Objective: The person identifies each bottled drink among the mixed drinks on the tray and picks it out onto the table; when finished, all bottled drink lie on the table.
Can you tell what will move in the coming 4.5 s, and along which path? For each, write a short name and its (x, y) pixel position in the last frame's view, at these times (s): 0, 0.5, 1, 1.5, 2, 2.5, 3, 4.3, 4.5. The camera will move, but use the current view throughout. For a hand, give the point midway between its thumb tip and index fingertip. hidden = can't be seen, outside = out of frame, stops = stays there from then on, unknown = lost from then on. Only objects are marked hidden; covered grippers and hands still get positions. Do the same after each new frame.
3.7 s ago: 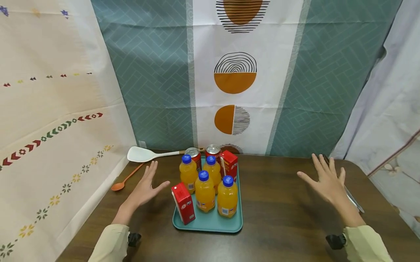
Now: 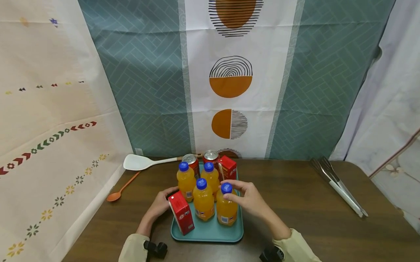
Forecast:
orange drink bottle with blue cap: (227, 206) (227, 206) (225, 207) (229, 205) (237, 199) (249, 190) (264, 181) (304, 176) (306, 176)
right hand: (220, 189) (220, 189) (218, 191) (222, 188) (232, 182) (247, 173) (265, 161) (306, 157) (309, 156)

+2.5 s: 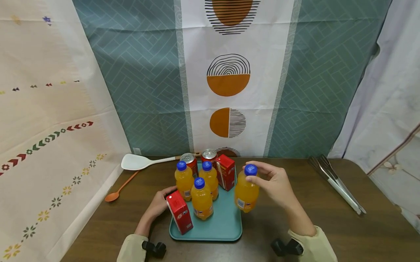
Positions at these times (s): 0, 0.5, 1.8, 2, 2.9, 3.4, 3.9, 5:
orange drink bottle with blue cap: (247, 189) (262, 180) (301, 175) (303, 174) (309, 171) stops
right hand: (244, 172) (263, 160) (304, 155) (307, 155) (313, 153) stops

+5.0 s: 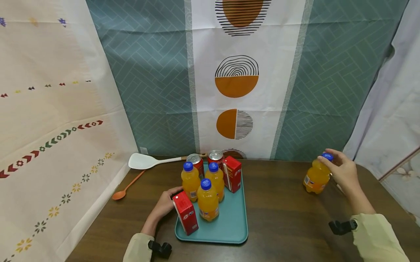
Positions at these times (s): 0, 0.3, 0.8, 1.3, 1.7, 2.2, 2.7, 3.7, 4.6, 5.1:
right hand: (322, 154) (325, 151) (323, 146) (306, 149) (286, 156) (258, 162) (233, 167) (206, 182) (202, 184) (202, 184)

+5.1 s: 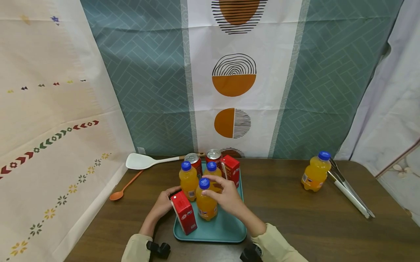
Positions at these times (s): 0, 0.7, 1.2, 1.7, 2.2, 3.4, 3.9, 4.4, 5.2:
orange drink bottle with blue cap: (207, 200) (207, 200) (213, 196) (223, 191) (240, 183) (281, 177) (293, 174) stops
right hand: (200, 184) (202, 183) (209, 177) (220, 173) (240, 164) (286, 157) (298, 155) stops

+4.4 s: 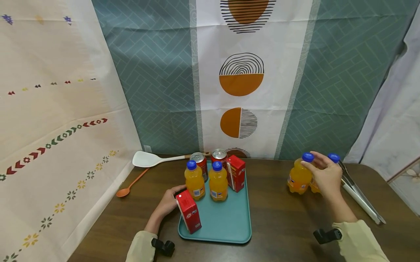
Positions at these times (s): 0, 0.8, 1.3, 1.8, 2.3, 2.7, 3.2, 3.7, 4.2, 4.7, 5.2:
right hand: (306, 156) (306, 157) (305, 157) (305, 157) (305, 154) (307, 153) (288, 157) (265, 158) (243, 164) (226, 168) (219, 167)

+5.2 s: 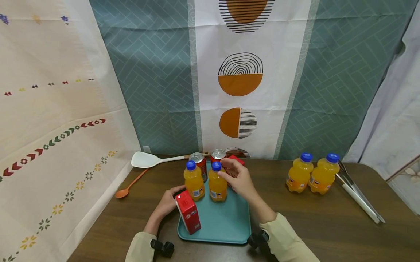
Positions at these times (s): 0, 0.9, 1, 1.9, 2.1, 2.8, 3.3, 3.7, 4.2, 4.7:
orange drink bottle with blue cap: (217, 182) (217, 182) (217, 182) (218, 183) (218, 183) (223, 180) (233, 175) (241, 172) (258, 174) (272, 181)
right hand: (218, 167) (212, 166) (212, 166) (213, 167) (214, 168) (219, 161) (231, 155) (240, 152) (259, 153) (273, 161)

